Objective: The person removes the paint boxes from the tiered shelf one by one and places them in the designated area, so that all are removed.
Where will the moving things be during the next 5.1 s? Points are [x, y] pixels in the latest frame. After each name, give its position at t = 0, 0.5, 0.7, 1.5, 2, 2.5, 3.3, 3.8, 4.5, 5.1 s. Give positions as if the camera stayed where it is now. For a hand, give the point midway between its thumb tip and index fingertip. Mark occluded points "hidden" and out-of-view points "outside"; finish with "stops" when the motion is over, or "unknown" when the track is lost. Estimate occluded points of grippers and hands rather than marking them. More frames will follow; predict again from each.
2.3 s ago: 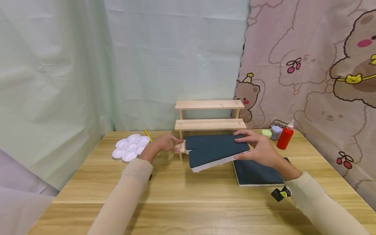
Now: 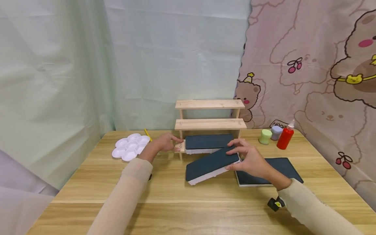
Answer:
white paint box with dark teal lid: [213, 165] [212, 168] [212, 169] [212, 171] [210, 171] stops
right hand: [220, 163] [219, 166] [220, 168] [219, 173] [217, 175] [217, 176] [218, 178] [220, 169] [222, 153] [219, 144]

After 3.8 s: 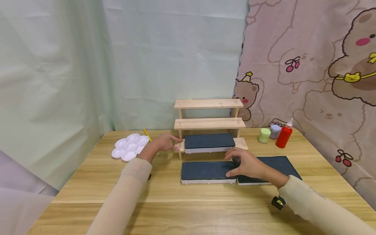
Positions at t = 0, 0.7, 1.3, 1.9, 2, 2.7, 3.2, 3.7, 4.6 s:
right hand: [219, 168] [221, 152] [218, 143] [215, 143] [215, 143] [215, 145] [216, 145] stops

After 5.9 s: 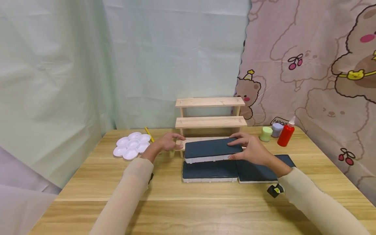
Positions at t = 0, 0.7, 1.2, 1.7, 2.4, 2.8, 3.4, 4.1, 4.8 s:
white paint box with dark teal lid: [214, 149] [214, 156] [215, 161] [216, 167] [217, 174] [218, 180] [217, 188] [217, 193] [216, 194]
right hand: [222, 152] [224, 157] [225, 162] [227, 167] [227, 176] [227, 180] [227, 187] [226, 194] [226, 199]

